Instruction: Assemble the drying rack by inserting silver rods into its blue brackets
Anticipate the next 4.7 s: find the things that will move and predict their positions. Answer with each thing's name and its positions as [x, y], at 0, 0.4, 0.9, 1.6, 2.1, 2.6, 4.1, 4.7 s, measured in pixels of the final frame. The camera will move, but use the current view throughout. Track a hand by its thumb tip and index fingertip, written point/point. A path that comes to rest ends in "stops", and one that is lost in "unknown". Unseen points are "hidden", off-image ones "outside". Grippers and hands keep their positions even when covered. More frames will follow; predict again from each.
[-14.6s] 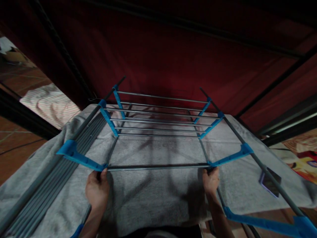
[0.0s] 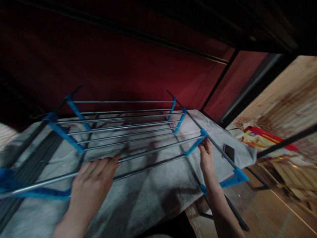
drying rack frame with blue brackets: [136, 142] [128, 143] [128, 143] [126, 145] [126, 145] [124, 147] [120, 147] [118, 148]
silver rod: [124, 159] [137, 156] [138, 155] [143, 153] [138, 156] [136, 157] stops
left hand: [118, 168]/[122, 160] [117, 165]/[120, 158] [116, 165]/[120, 156] outside/[12, 178] outside/[15, 178] outside/[15, 176] outside/[28, 174] outside/[20, 180]
right hand: [200, 145]/[202, 136] [196, 151]/[204, 142] [168, 152]/[160, 144] [168, 151]/[160, 144] [113, 172]/[98, 165] [31, 189]/[27, 192] [35, 186]/[16, 189] [26, 188]/[36, 178]

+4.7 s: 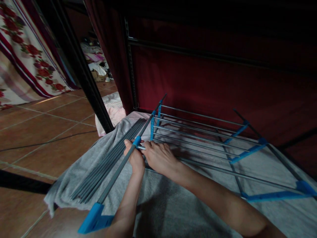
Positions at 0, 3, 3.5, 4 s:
silver rod: [204, 166] [201, 162] [196, 162] [200, 163]
right hand: [143, 151]/[144, 147] [243, 173]/[235, 167] [217, 169]/[215, 164] [197, 166]/[205, 169]

